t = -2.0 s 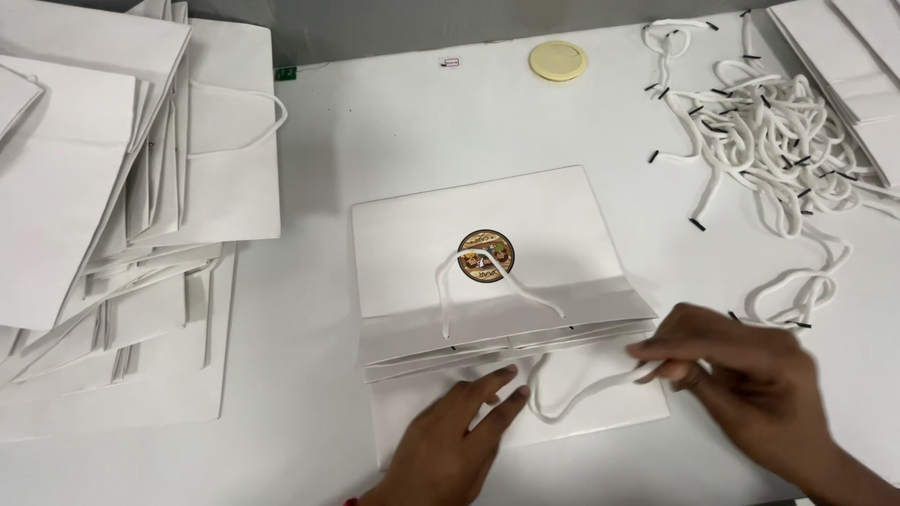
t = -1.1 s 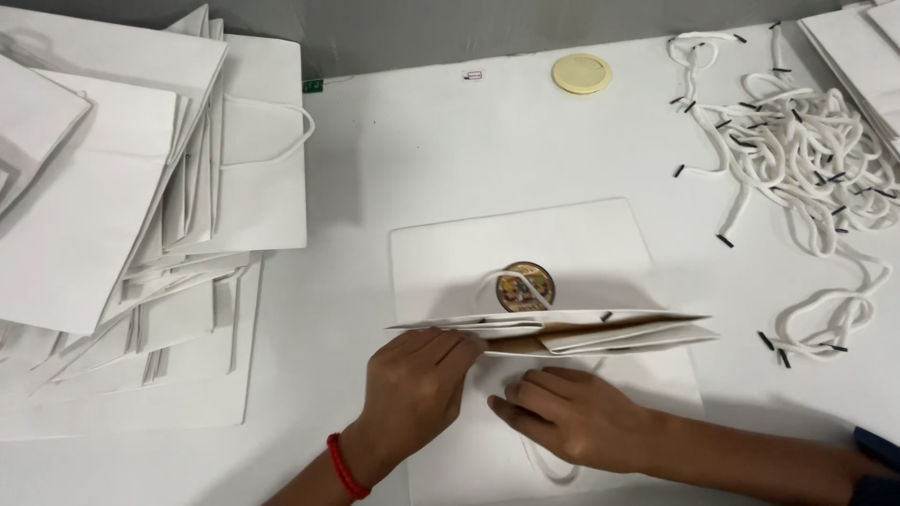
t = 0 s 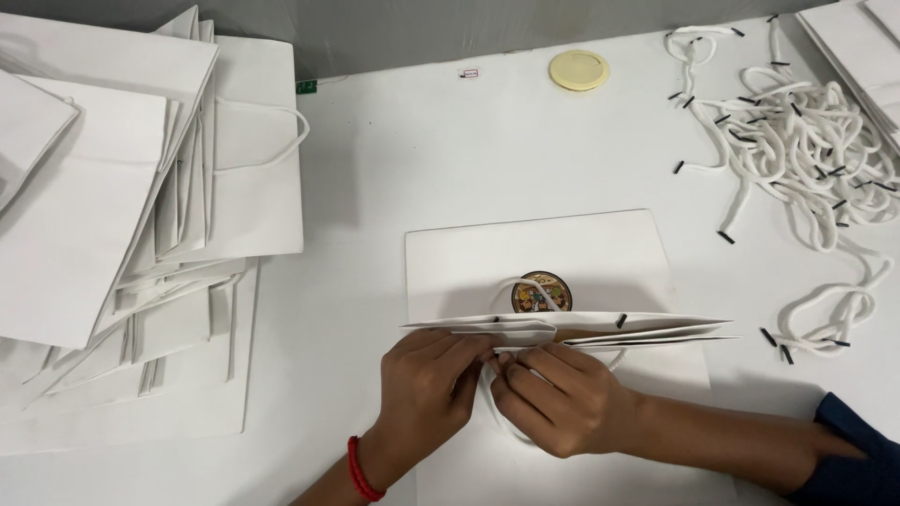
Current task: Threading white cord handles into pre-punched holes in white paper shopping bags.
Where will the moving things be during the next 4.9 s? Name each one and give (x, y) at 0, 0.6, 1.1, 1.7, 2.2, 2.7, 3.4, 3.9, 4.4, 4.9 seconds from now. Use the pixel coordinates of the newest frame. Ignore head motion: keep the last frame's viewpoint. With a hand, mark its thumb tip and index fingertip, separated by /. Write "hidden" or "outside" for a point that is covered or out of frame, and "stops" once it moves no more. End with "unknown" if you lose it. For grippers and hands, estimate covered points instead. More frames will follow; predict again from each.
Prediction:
white paper bag with round logo and cord handles: (548, 298) (539, 292) (534, 295) (546, 299) (550, 302) (477, 328) (342, 353) (341, 344) (339, 334) (339, 334)
white cord with black tips: (506, 424) (529, 429) (525, 438) (552, 399) (530, 484) hidden hidden hidden hidden hidden
stack of flat white paper bags: (861, 59) (861, 59) (861, 59) (861, 59) (861, 59) (861, 59) (861, 59) outside outside outside
left hand: (473, 358)/(489, 345) (503, 365)/(494, 349) (502, 365)/(493, 366) (484, 361)/(491, 345) (472, 411)/(462, 398) (495, 451)/(457, 390) (451, 440)/(476, 365) unknown
right hand: (510, 376)/(506, 372) (503, 357)/(516, 344) (519, 360)/(512, 350) (506, 432)/(493, 388) (614, 444)/(594, 413) (612, 387)/(609, 334) (729, 269)/(716, 250) (896, 174)/outside outside outside

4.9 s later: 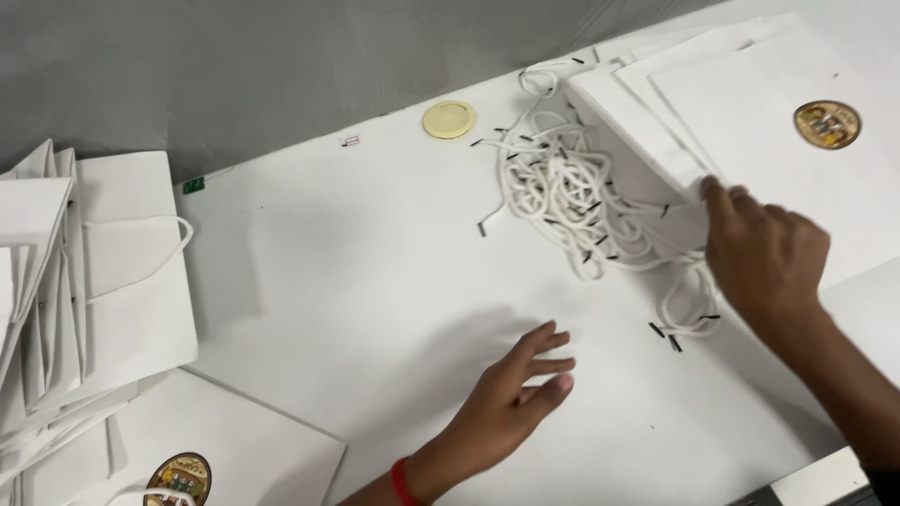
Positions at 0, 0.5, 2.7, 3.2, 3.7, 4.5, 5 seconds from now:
white paper bag with round logo and cord handles: (197, 457) (197, 457) (197, 457) (197, 457) (197, 457) (166, 478) (118, 489)
stack of flat white paper bags: (759, 134) (731, 210) hidden hidden (416, 366) (437, 359) (432, 352)
white paper bag with round logo and punched holes: (795, 148) (750, 229) hidden hidden (403, 380) (425, 366) (421, 359)
tangled pile of white cords: (565, 186) (565, 186) (608, 172) (621, 181) (607, 188) (585, 191) (585, 191)
left hand: (569, 377)/(557, 327) (652, 286)/(567, 246) unknown
right hand: (732, 204)/(716, 183) (747, 288)/(778, 241) (622, 250)/(616, 225) (529, 261)/(521, 229) (615, 238)/(620, 233) (541, 333)/(548, 262) (539, 327)/(544, 270)

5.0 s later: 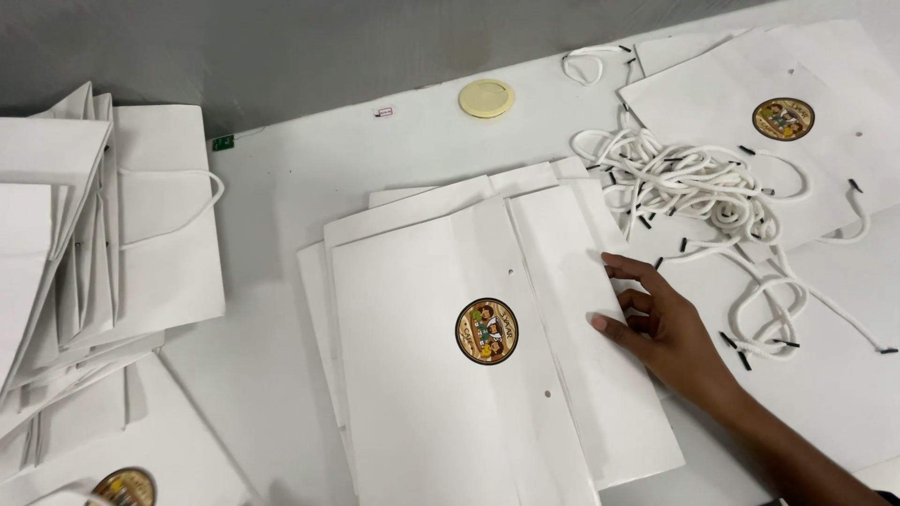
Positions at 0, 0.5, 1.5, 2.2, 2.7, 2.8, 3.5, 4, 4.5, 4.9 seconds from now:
white paper bag with round logo and cord handles: (152, 456) (76, 480) stops
stack of flat white paper bags: (485, 337) (485, 337) (436, 338) (462, 310) (485, 322) (481, 334) (471, 330) (453, 354) (398, 362) (417, 361)
white paper bag with round logo and punched holes: (475, 344) (475, 344) (324, 376) (421, 310) (431, 336) (421, 352) (444, 341) (399, 374) (270, 412) (358, 393)
right hand: (596, 322)/(604, 263) (609, 331)/(606, 291) (602, 411)/(596, 378) (587, 380)/(594, 331) (577, 433)/(576, 398) (569, 447)/(560, 427) (613, 393)/(621, 333) (605, 450)/(608, 379) (608, 356)/(621, 300) (595, 356)/(588, 309)

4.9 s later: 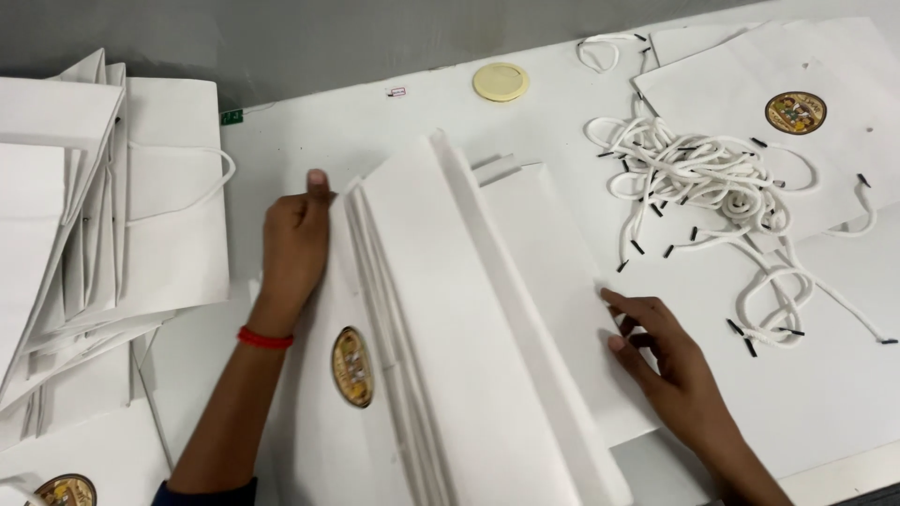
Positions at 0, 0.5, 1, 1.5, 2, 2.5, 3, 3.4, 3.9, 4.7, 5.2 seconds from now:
stack of flat white paper bags: (436, 337) (473, 331) (492, 350) (531, 253) (518, 279) (489, 363) (496, 343) stops
white paper bag with round logo and punched holes: (377, 365) (450, 335) (482, 364) (509, 353) (525, 366) (484, 377) (492, 345) stops
white cord with black tips: hidden hidden hidden hidden hidden hidden hidden hidden (746, 247) (674, 367) (699, 379)
tangled pile of white cords: (699, 173) (699, 173) (699, 173) (699, 173) (699, 173) (699, 173) (699, 173) (699, 173) (725, 199) (738, 214) (738, 214)
left hand: (319, 174)/(314, 246) (449, 181)/(417, 200) (424, 272)/(408, 254) (328, 335)/(274, 250) (379, 390)/(359, 366) (363, 382)/(331, 355) (396, 370)/(318, 311) (543, 341)/(518, 278) (542, 337)/(523, 278) (547, 344)/(530, 287) (536, 336)/(526, 277)
right hand: (612, 342)/(606, 296) (595, 479)/(587, 471) (649, 413)/(668, 367) (667, 358)/(703, 320) (658, 339)/(666, 309) (589, 342)/(607, 301) (676, 225)/(635, 198) (654, 228)/(643, 220) (820, 257)/(811, 246) (628, 283)/(619, 263) (620, 240)/(619, 231)

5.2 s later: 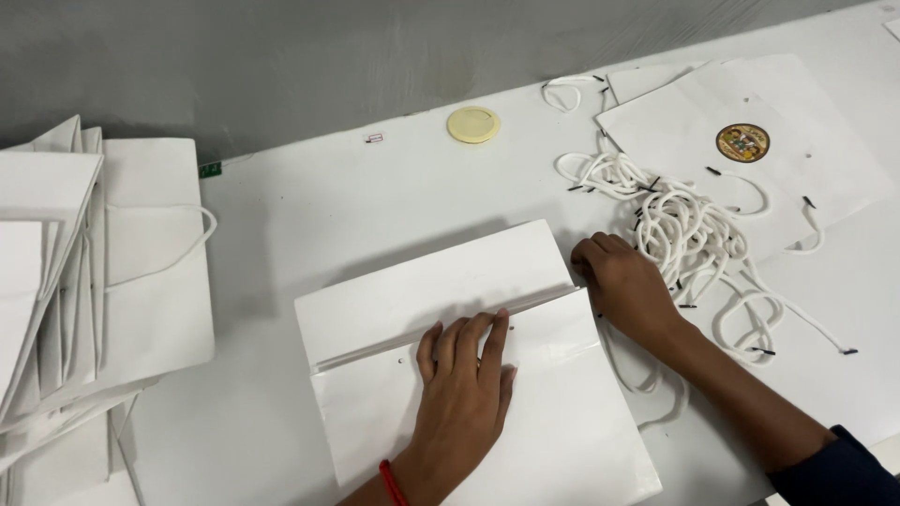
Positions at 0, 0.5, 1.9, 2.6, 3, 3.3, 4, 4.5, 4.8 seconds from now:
white paper bag with round logo and punched holes: (475, 387) (489, 406) (490, 406) (489, 413) (480, 414) (480, 414) (479, 409) (476, 417) (474, 418)
white cord with black tips: (668, 401) (640, 403) (630, 401) (633, 374) (592, 393) (588, 385) (488, 459) (494, 462) (497, 437)
left hand: (513, 372)/(498, 316) (513, 365)/(504, 322) (485, 365)/(511, 344) (492, 359)/(505, 340) (565, 452)/(576, 358) (511, 464)/(530, 430) (412, 389)/(383, 359) (399, 388)/(394, 376) (392, 397)/(391, 378)
right hand: (585, 271)/(583, 262) (525, 341)/(529, 336) (530, 350)/(522, 335) (521, 367)/(527, 357) (596, 409)/(602, 389) (735, 283)/(746, 295) (429, 376)/(425, 368) (422, 382)/(419, 380) (416, 405)/(399, 392)

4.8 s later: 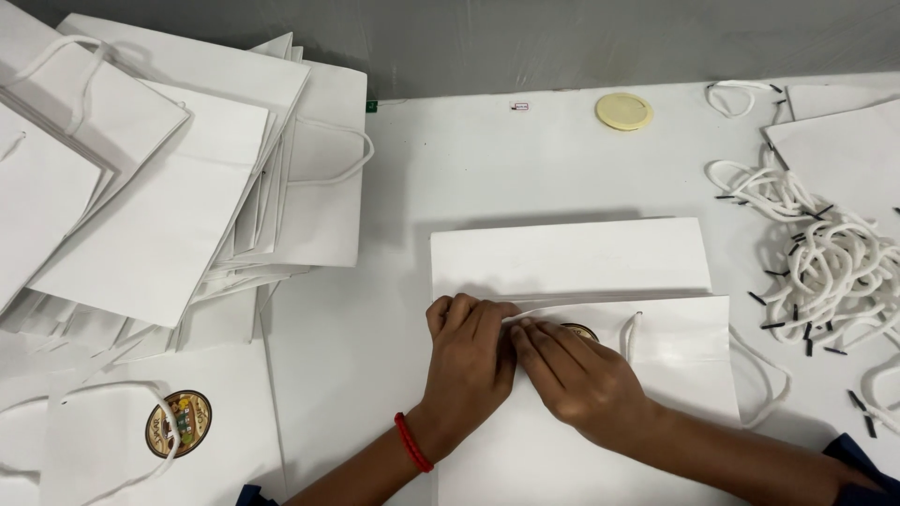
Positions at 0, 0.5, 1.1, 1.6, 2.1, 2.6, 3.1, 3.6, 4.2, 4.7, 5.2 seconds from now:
white paper bag with round logo and punched holes: (584, 374) (585, 373) (588, 379) (589, 382) (587, 382) (587, 383) (592, 382) (597, 389) (583, 276) (573, 306) (575, 294)
white cord with black tips: (612, 394) (596, 413) (591, 427) (588, 429) (593, 410) (599, 407) (572, 421) (596, 448) (559, 233) (550, 266) (549, 258)
left hand: (507, 335)/(514, 317) (506, 339)/(517, 321) (529, 338)/(519, 330) (509, 324)/(514, 324) (502, 335)/(531, 310) (506, 328)/(522, 305) (510, 329)/(525, 317) (521, 345)/(535, 330) (595, 423)/(604, 379) (563, 398)/(564, 398) (621, 338)/(590, 331)
right hand: (533, 346)/(523, 329) (532, 318)/(540, 301) (534, 330)/(525, 322) (534, 322)/(544, 314) (527, 369)/(533, 353) (551, 387)/(535, 353) (545, 375)/(542, 335) (582, 358)/(568, 313) (660, 367)/(623, 314) (684, 417)/(619, 360) (756, 314)/(748, 293)

